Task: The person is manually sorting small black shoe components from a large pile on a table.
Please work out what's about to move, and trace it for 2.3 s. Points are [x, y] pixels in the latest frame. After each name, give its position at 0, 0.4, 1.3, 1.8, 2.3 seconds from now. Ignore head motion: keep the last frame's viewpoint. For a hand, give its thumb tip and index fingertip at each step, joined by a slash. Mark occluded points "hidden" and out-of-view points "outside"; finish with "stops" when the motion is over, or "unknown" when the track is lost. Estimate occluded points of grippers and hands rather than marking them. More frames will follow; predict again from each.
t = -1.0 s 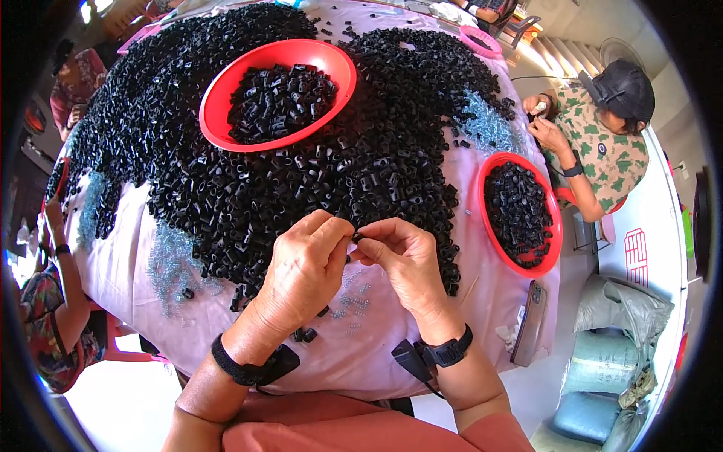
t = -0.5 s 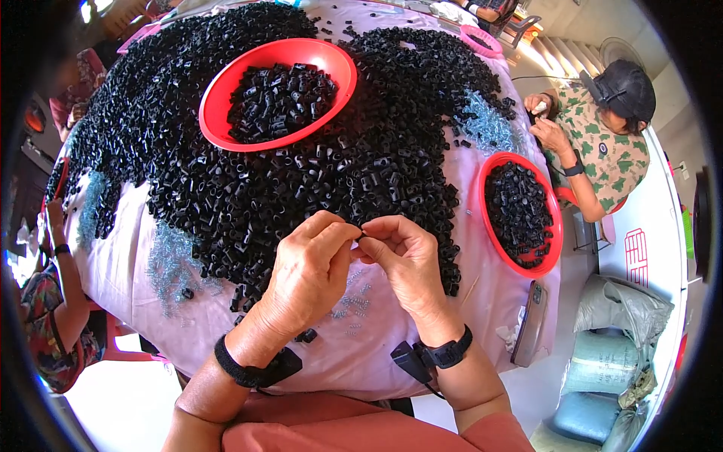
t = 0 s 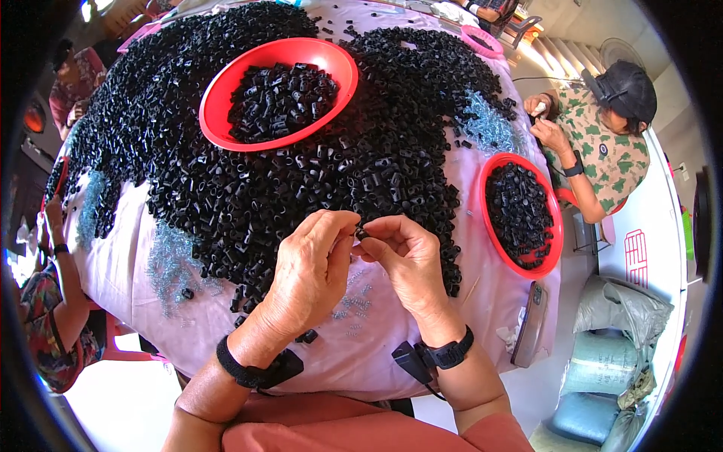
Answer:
small black plastic component: [361, 234] [365, 235] [366, 236] [365, 236] [377, 224]
left hand: [344, 236]/[354, 222] [345, 237]/[358, 228] [346, 238]/[361, 227] [344, 239]/[356, 229] [340, 263]/[343, 256]
right hand: [364, 241]/[365, 226] [365, 242]/[365, 226] [367, 240]/[370, 224] [364, 242]/[368, 226] [377, 231]/[373, 213]

